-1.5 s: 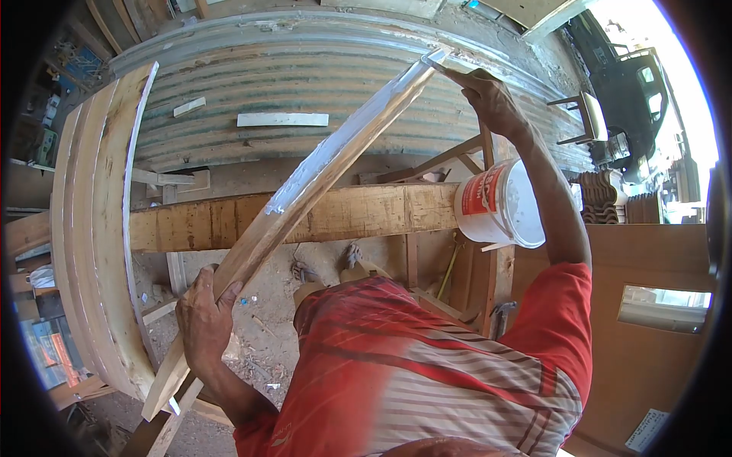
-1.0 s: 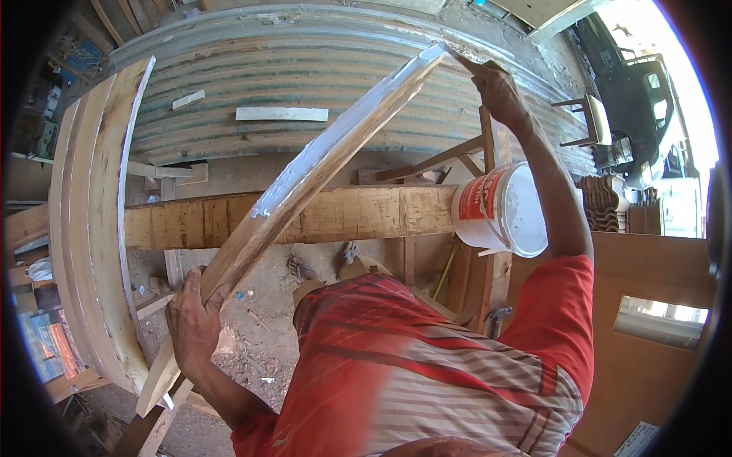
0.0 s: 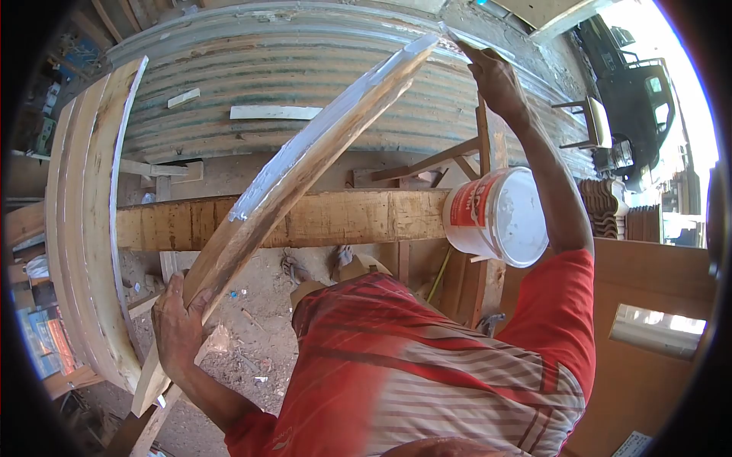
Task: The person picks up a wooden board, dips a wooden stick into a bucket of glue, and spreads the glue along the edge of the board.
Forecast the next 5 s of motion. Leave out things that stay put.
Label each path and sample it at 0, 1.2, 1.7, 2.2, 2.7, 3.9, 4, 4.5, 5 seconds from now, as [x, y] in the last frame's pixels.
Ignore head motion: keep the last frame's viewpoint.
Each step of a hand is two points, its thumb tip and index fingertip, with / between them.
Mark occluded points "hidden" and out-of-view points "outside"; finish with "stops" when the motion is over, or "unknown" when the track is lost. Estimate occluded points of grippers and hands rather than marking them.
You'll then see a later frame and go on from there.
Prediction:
long wooden board: [263, 208] [262, 207] [261, 206] [262, 209] [251, 214] [221, 249] [220, 249] [213, 262] [210, 265]
flat wooden glue stick: [467, 50] [437, 58] [443, 55] [442, 38] [389, 89] [314, 161] [300, 181] [342, 136] [232, 257]
left hand: [206, 293]/[175, 276] [208, 290]/[179, 275] [207, 291]/[176, 273] [207, 288]/[178, 272] [208, 286]/[179, 270] [207, 286]/[188, 280] stops
right hand: [471, 66]/[454, 40] [441, 71]/[424, 54] [451, 61]/[437, 47] [453, 51]/[440, 36] [410, 106]/[382, 86] [352, 179]/[313, 154] [343, 189]/[302, 164] [359, 159]/[332, 136] [270, 277]/[229, 251]

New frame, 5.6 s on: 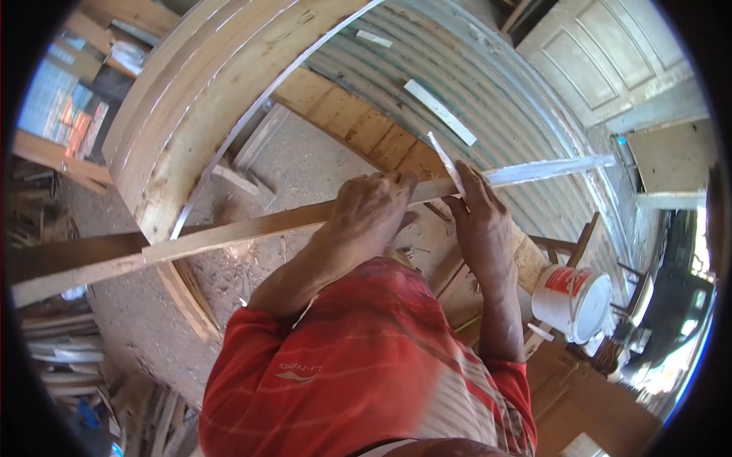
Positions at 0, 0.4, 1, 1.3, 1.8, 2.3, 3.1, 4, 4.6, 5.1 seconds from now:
long wooden board: [417, 192] [364, 201] [360, 189] [422, 180] [450, 169] [456, 165] [467, 164] [416, 181] [409, 178] [417, 180]
flat wooden glue stick: [453, 173] [462, 175] [536, 205] [597, 274] [593, 312] [594, 317] [597, 324] [506, 204] [534, 204] [512, 206]
left hand: [409, 214]/[401, 179] [297, 229]/[278, 198] [337, 197]/[325, 166] [337, 188]/[316, 137] [336, 189]/[314, 141] [336, 184]/[321, 139] [341, 190]/[328, 149] [313, 203]/[297, 160] stops
right hand: [452, 198]/[461, 160] [456, 193]/[461, 160] [530, 216]/[527, 190] [585, 298]/[599, 271] [594, 320]/[595, 310] [578, 302]/[573, 299] [599, 333]/[593, 331] [511, 231]/[513, 202] [528, 230]/[527, 192] [520, 230]/[515, 191]

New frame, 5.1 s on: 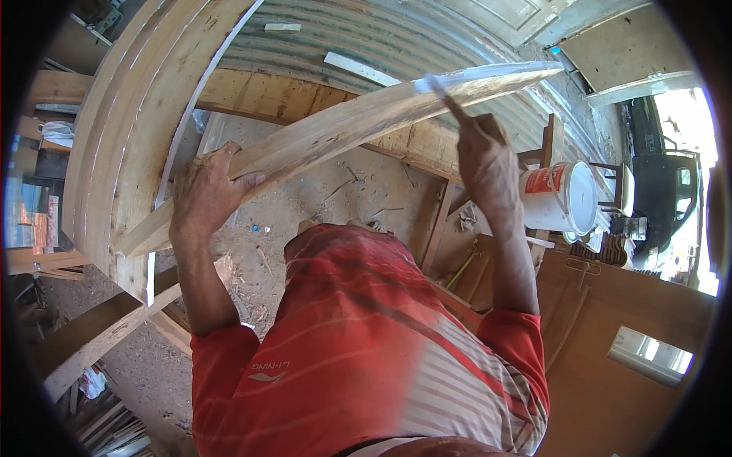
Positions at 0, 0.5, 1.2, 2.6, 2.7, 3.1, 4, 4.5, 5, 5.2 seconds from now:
long wooden board: [352, 120] [364, 117] [369, 116] [376, 112] [376, 114] [377, 110] [347, 123] [384, 109] [401, 89] [401, 84]
flat wooden glue stick: [454, 109] [469, 104] [534, 85] [533, 80] [519, 87] [529, 81] [430, 114] [597, 199] hidden hidden
left hand: [259, 176]/[233, 147] [261, 179]/[232, 149] [260, 178]/[230, 148] [259, 176]/[224, 147] [260, 176]/[226, 147] [260, 176]/[226, 146] [222, 196]/[197, 173] [217, 197]/[192, 167] [233, 212]/[199, 192] [241, 209]/[206, 184]
right hand: [473, 131]/[451, 92] [485, 115]/[468, 83] [535, 96]/[530, 82] [539, 94]/[533, 79] [526, 105]/[519, 85] [534, 94]/[529, 78] [454, 143]/[436, 108] [601, 207]/[594, 197] [562, 201]/[557, 200] [559, 206]/[553, 204]

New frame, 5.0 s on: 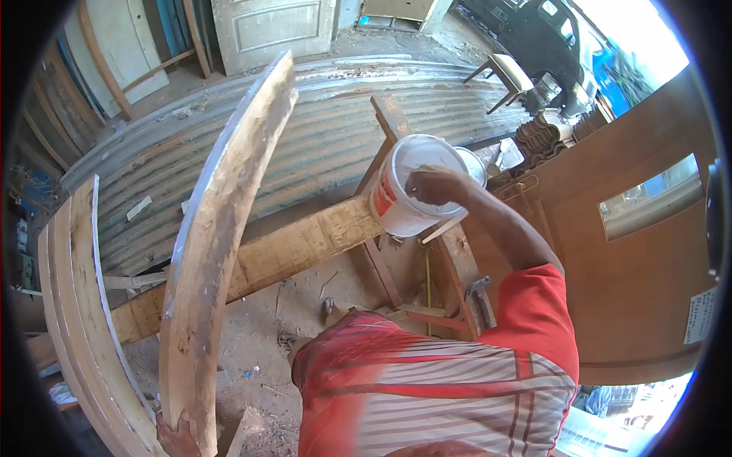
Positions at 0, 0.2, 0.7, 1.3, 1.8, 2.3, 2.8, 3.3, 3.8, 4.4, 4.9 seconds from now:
long wooden board: [212, 234] [209, 229] [200, 275] [198, 292] [187, 360] [180, 396] [183, 437] [181, 387] [184, 374] [182, 368] [188, 340]
flat wooden glue stick: hidden hidden hidden [466, 186] [216, 353] [187, 350] [193, 363] [194, 375] [178, 395] [187, 352] [196, 284]
left hand: [183, 416]/[161, 413] [185, 411]/[159, 407] [196, 420]/[171, 419] [199, 442]/[178, 436] [197, 445]/[172, 436] [196, 440]/[178, 434] [188, 443]/[183, 442] [197, 446]/[172, 434] [196, 446]/[176, 439] stops
right hand: [420, 189]/[415, 191] [421, 196]/[415, 198] [420, 193]/[425, 196] [462, 186]/[466, 191] [228, 362]/[216, 348] [217, 366]/[193, 349] [226, 378]/[208, 365] [222, 377]/[181, 375] [212, 402]/[176, 396] [219, 365]/[191, 351] [219, 287]/[188, 279]

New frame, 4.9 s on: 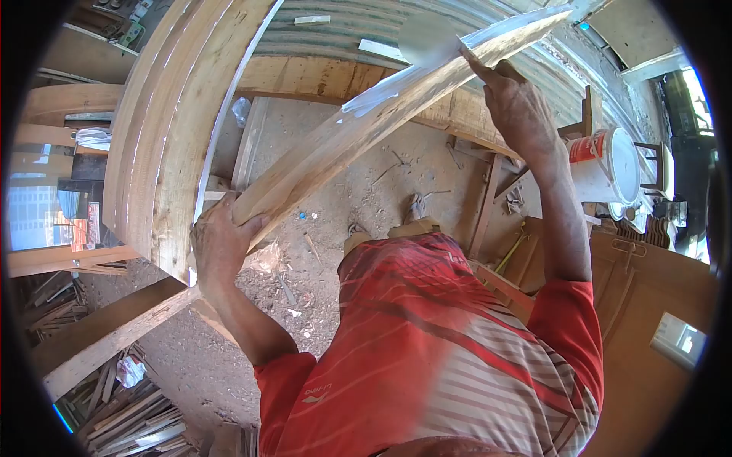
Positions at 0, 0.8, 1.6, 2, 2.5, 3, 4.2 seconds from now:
long wooden board: [383, 105] [340, 138] [309, 160] [315, 160] [314, 157] [304, 163] [300, 168]
flat wooden glue stick: [476, 64] [289, 194] [292, 199] [270, 213] [335, 162] [268, 209] [289, 200]
left hand: [260, 220]/[238, 200] [226, 254]/[206, 240] [224, 256]/[204, 235] [223, 256]/[204, 236] [227, 254]/[206, 234] [221, 258]/[206, 239] [225, 256]/[209, 240]
right hand: [497, 84]/[472, 54] [325, 218]/[282, 184] [330, 221]/[277, 188] [306, 239]/[268, 203] [358, 198]/[335, 156] [301, 236]/[262, 200] [321, 231]/[273, 188]

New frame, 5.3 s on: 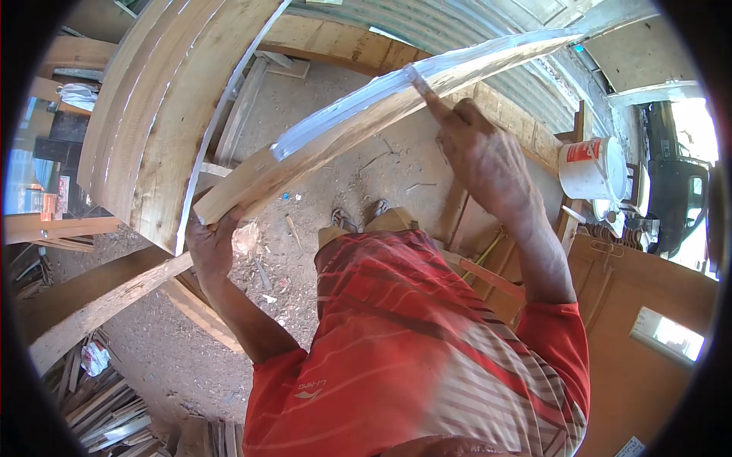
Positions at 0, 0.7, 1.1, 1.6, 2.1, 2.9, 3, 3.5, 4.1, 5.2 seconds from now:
long wooden board: [383, 103] [396, 95] [398, 95] [403, 93] [401, 94] [399, 97] [395, 97] [402, 92] [391, 137] [364, 160]
flat wooden glue stick: [432, 101] [538, 55] [542, 36] [533, 64] [516, 68] [477, 76] [438, 91] [375, 128] [525, 79] [503, 137]
left hand: [238, 207]/[221, 191] [235, 211]/[219, 192] [235, 211]/[220, 195] [232, 214]/[216, 198] [231, 217]/[216, 202] [237, 218]/[219, 203] [240, 216]/[222, 202] [246, 211]/[229, 198] [256, 238]/[242, 221] [260, 244]/[242, 224]
right hand: [457, 138]/[430, 81] [546, 74]/[534, 43] [556, 48]/[547, 35] [542, 85]/[535, 61] [535, 86]/[524, 61] [492, 104]/[478, 71] [470, 114]/[452, 79] [413, 155]/[386, 123] [527, 78]/[532, 78] [515, 139]/[517, 144]

